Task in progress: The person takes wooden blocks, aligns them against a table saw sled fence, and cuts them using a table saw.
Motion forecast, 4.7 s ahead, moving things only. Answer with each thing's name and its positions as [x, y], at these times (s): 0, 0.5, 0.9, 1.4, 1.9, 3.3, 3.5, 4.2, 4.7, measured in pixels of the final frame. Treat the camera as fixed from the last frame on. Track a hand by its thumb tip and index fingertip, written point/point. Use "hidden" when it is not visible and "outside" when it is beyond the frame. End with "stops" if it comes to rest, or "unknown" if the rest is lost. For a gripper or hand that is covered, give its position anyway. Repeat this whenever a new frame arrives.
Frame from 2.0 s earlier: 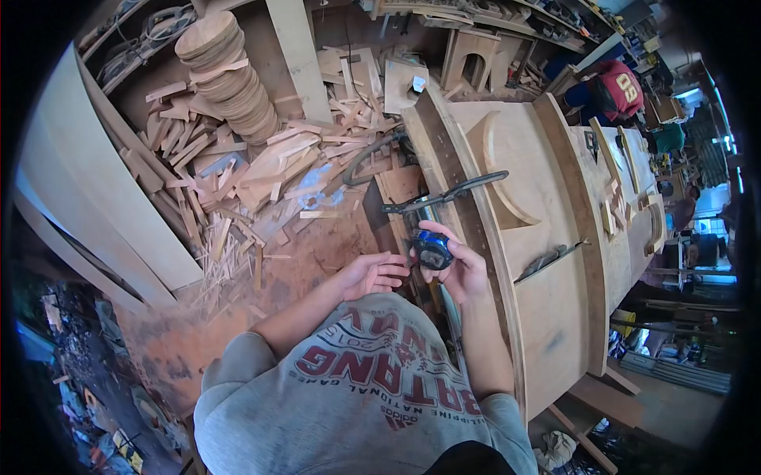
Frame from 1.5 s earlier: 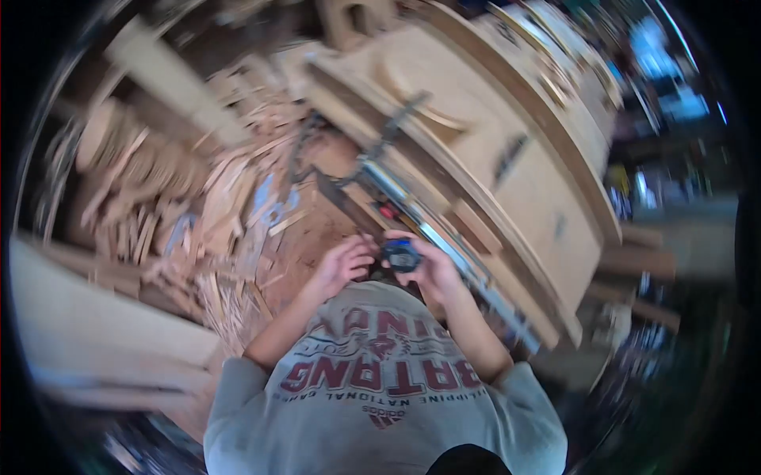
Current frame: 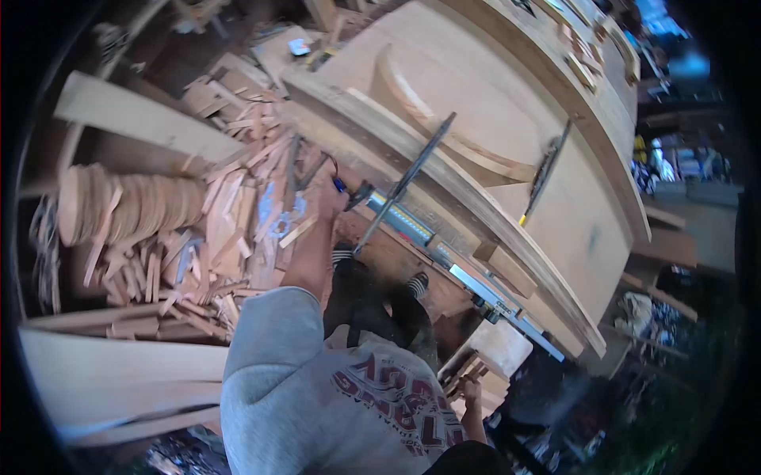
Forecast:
blue and black tape measure: [339, 185] [345, 208] hidden hidden hidden hidden hidden hidden hidden
short wooden block: hidden hidden [470, 423] [489, 411] [588, 320] [560, 241] [559, 240] [548, 248] [541, 247]
left hand: [344, 189]/[338, 180] [350, 213]/[345, 195] [395, 313]/[391, 303] [429, 331]/[427, 323] [471, 328]/[470, 319] [538, 211]/[540, 204] stops
right hand: [463, 379]/[461, 376] [432, 391]/[434, 389] [458, 419]/[452, 423] [481, 406]/[477, 405] [577, 343]/[599, 328] [580, 249]/[564, 252] [578, 247]/[564, 251] [564, 256]/[564, 245] [554, 251]/[552, 242]

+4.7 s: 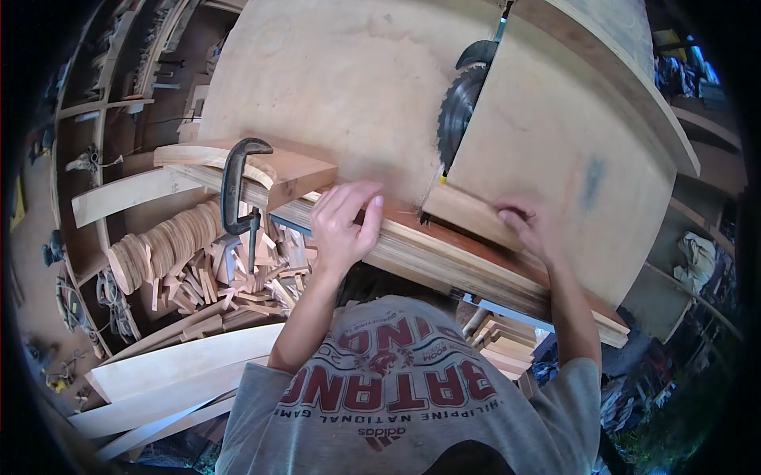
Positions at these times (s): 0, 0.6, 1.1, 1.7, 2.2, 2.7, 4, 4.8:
short wooden block: [474, 216] [448, 217] [443, 214] [450, 220] [447, 223] [447, 222] [476, 141] [497, 107]
plywood table saw sled with clamped stop: [447, 138] [447, 138] [447, 138] [447, 138] [447, 138] [447, 138] [456, 65] [485, 31]
left hand: [374, 195]/[375, 188] [375, 196]/[375, 190] [375, 196]/[375, 191] [328, 253]/[334, 253] [340, 192]/[362, 186] [333, 260]/[325, 239] [327, 96]/[303, 63] [361, 45]/[333, 29]
right hand: [498, 218]/[497, 204] [474, 238]/[470, 213] [468, 235]/[463, 211] [475, 295]/[486, 233] [479, 290]/[478, 248] [476, 291]/[475, 247] [517, 221]/[511, 168] [535, 181]/[524, 131]

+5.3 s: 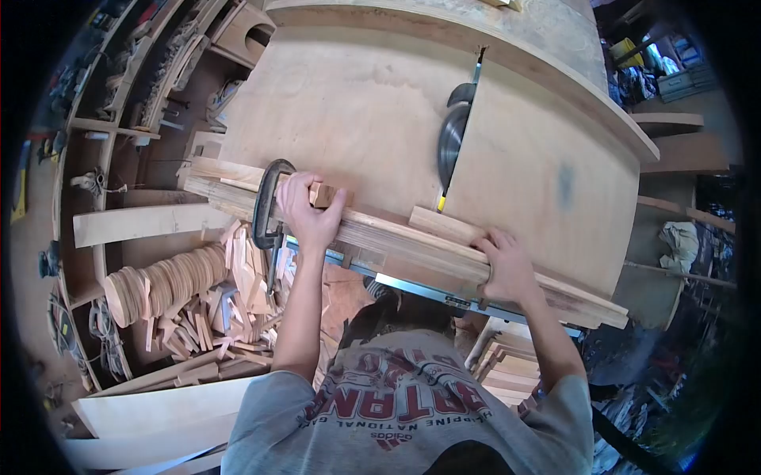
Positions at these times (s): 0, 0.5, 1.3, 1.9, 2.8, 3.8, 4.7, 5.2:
short wooden block: [452, 227] [455, 227] [453, 227] [470, 227] [427, 329] [450, 270] [456, 231] [411, 212]
small wood offcut: hidden hidden hidden hidden [328, 338] [175, 338] hidden hidden
left hand: [340, 190]/[319, 181] [340, 190]/[320, 179] [340, 190]/[320, 179] [359, 236]/[322, 218] [348, 350]/[332, 330] [183, 324]/[162, 324] [335, 252]/[331, 241] [399, 262]/[404, 204]
right hand: [484, 285]/[477, 244] [487, 247]/[488, 234] [492, 242]/[485, 228] [516, 255]/[513, 236] [478, 356]/[470, 327] [484, 300]/[476, 274] [495, 245]/[490, 235] [456, 228]/[443, 214]

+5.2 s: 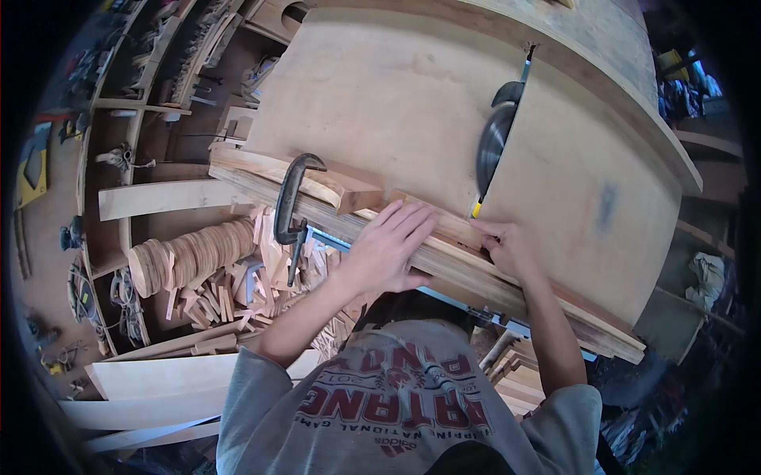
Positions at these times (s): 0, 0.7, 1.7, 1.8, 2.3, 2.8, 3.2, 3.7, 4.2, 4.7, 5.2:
short wooden block: [442, 221] [441, 223] [437, 227] [438, 228] [441, 215] [464, 167] [477, 135] [472, 113] [471, 114] [444, 174] [430, 231]
plywood table saw sled with clamped stop: [478, 164] [478, 164] [483, 159] [484, 158] [492, 146] [507, 108] [514, 90] [516, 81] [516, 80] [508, 103] [481, 149]
small wood offcut: hidden hidden hidden hidden hidden hidden hidden [494, 131] [494, 131] [494, 131] [489, 207]
left hand: [424, 275]/[436, 216] [390, 253]/[422, 203] [382, 255]/[409, 214] [382, 255]/[407, 217] [385, 240]/[405, 202] [405, 192]/[427, 157] [418, 157]/[441, 127] [430, 142]/[453, 107] [434, 145]/[451, 111] [424, 207]/[419, 172] [428, 223]/[424, 201]
right hand: [488, 241]/[477, 224] [482, 237]/[469, 222] [522, 306]/[536, 286] [521, 307]/[535, 287] [526, 293]/[541, 274] [548, 253]/[561, 228] [562, 225]/[574, 198] [362, 316]/[355, 306] [359, 280]/[366, 269] [411, 349]/[411, 341] [504, 255]/[504, 250]

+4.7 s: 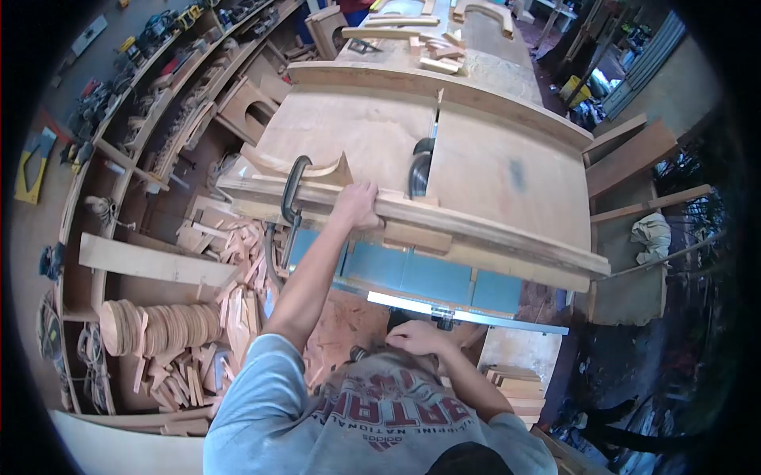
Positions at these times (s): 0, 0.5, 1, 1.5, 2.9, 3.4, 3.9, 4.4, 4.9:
short wooden block: [388, 194] [385, 240] [390, 226] [426, 133] hidden hidden hidden hidden hidden
long wooden block: hidden hidden hidden hidden [526, 417] [518, 399] [531, 410] [553, 345] [465, 223]
plywood table saw sled with clamped stop: [428, 159] [415, 201] [424, 190] stops
small wood offcut: [426, 201] [432, 252] hidden hidden hidden hidden hidden hidden hidden
left hand: [378, 219]/[371, 195] [383, 230]/[377, 221] [381, 239]/[384, 223] [387, 225]/[380, 207] [396, 238]/[388, 227] [434, 368]/[435, 359] [413, 359]/[412, 355] [414, 331]/[415, 329] [384, 256]/[385, 248]
right hand: [391, 341]/[389, 340] [445, 250]/[445, 248] [397, 285]/[380, 261] [447, 137]/[441, 124] [494, 424]/[494, 423] [492, 397]/[487, 391] [500, 408]/[498, 406] [620, 338]/[623, 319] [408, 215]/[405, 203]

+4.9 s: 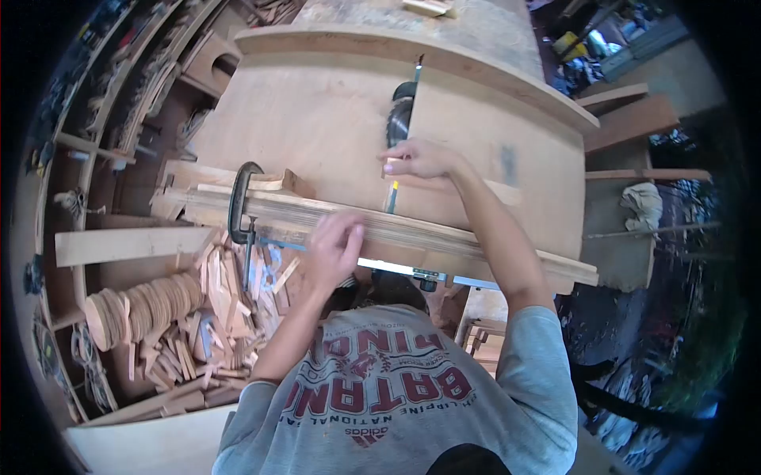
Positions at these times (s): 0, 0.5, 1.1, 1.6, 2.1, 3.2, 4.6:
long wooden block: [452, 184] [417, 193] [417, 196] [417, 207] [395, 205] [431, 215] [428, 213]
left hand: [357, 227]/[358, 217] [369, 181]/[364, 174] [366, 192]/[369, 179] [361, 192]/[366, 186] [383, 224]/[359, 182] [354, 199]/[374, 188] [344, 276]/[345, 280]
right hand: [385, 174]/[382, 159] [466, 200]/[461, 186] [472, 213]/[466, 197] [477, 222]/[471, 208] [451, 220]/[445, 208] [490, 229]/[483, 218] [448, 262]/[445, 222]

